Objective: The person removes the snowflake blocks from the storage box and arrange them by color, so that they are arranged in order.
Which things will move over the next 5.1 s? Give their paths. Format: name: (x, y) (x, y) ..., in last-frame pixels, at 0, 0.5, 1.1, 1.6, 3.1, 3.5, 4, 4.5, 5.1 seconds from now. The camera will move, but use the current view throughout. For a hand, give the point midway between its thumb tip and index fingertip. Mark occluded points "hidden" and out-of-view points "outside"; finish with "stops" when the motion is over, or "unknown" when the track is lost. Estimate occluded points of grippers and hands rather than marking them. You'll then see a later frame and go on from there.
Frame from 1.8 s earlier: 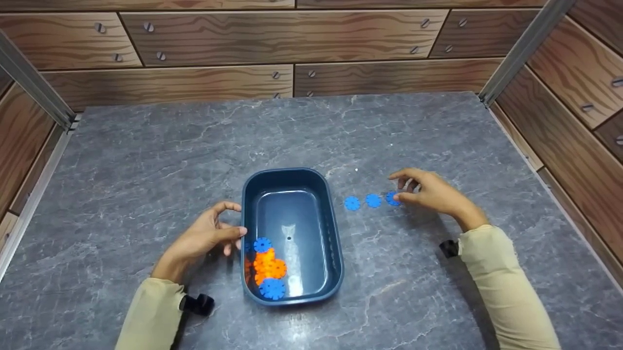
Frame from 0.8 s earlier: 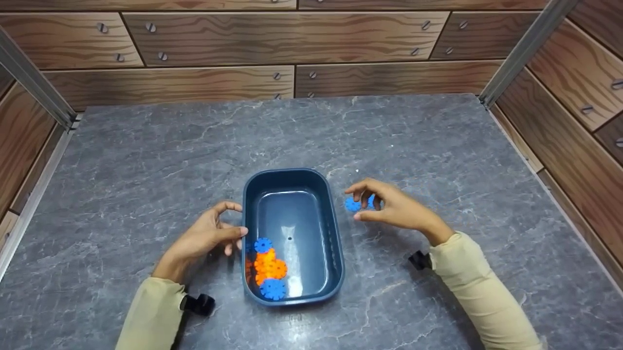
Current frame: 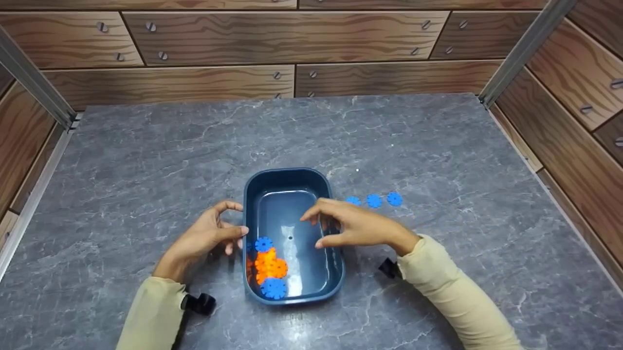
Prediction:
blue snowflake block: (276, 289) (276, 289) (276, 289) (276, 289) (279, 282) (285, 262) (301, 243) (332, 221) (372, 204)
right hand: (318, 237) (299, 257) (293, 278) (289, 289) (290, 283) (297, 264) (310, 246) (341, 224) (380, 210)

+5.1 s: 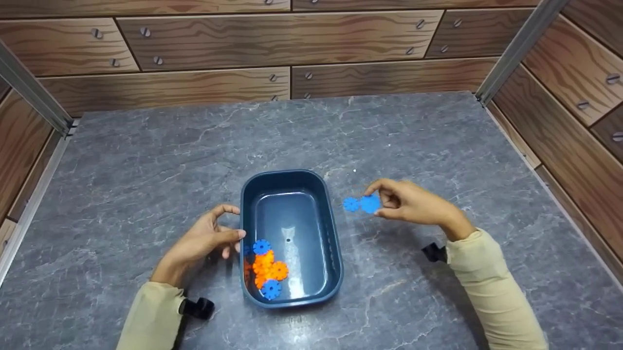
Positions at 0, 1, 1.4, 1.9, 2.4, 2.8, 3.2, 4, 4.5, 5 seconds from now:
blue snowflake block: (369, 204) (417, 187) (416, 193) (415, 197) stops
right hand: (377, 210) (423, 193) (422, 198) (422, 203) (421, 204) (420, 204) (420, 202) (406, 189) (378, 185) (352, 192)

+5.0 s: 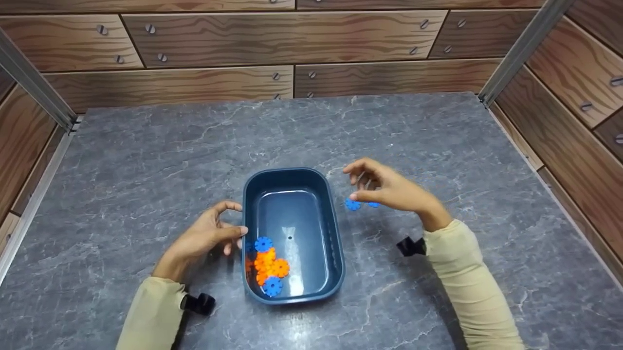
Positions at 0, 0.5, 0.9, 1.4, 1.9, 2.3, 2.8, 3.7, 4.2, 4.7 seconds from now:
orange snowflake block: (280, 267) (280, 267) (280, 267) (280, 267) (280, 267) (281, 268) (281, 267) (283, 266) (283, 259) (293, 241)
right hand: (354, 191) (320, 208) (303, 227) (292, 248) (288, 266) (289, 271) (292, 270) (293, 269) (292, 261) (302, 243)

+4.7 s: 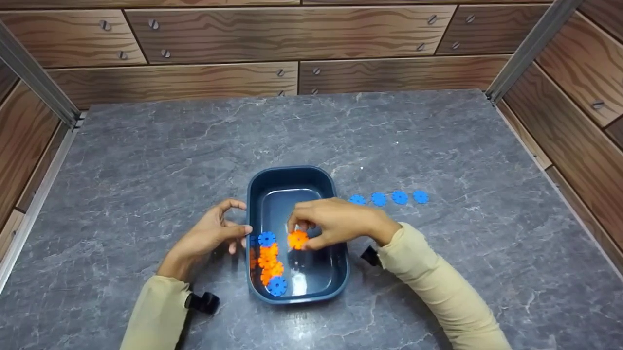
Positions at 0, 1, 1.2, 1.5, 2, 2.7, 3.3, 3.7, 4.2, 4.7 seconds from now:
orange snowflake block: (298, 240) (353, 219) (358, 220) (365, 228) (368, 236) stops
right hand: (307, 243) (362, 225) (366, 226) (373, 232) (375, 241) (373, 243) (374, 241) (379, 233) (359, 239) (322, 249)

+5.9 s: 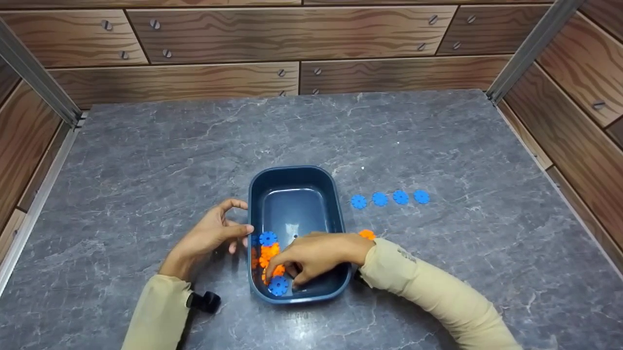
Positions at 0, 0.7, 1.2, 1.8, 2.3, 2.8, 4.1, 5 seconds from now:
blue snowflake block: (278, 286) (278, 286) (281, 286) (281, 285) (282, 281) (282, 271) (332, 223) (379, 204)
right hand: (291, 284) (290, 286) (291, 286) (290, 287) (291, 281) (292, 274) (339, 230) (384, 210)

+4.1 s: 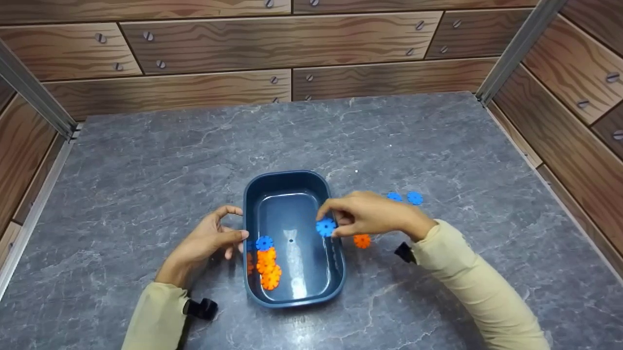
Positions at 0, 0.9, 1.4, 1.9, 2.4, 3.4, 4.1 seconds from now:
blue snowflake block: (326, 227) (372, 206) (395, 202) (414, 195) (429, 190) (435, 196) (435, 196)
right hand: (334, 233) (378, 212) (400, 207) (420, 199) (434, 196) (438, 200) (438, 200)

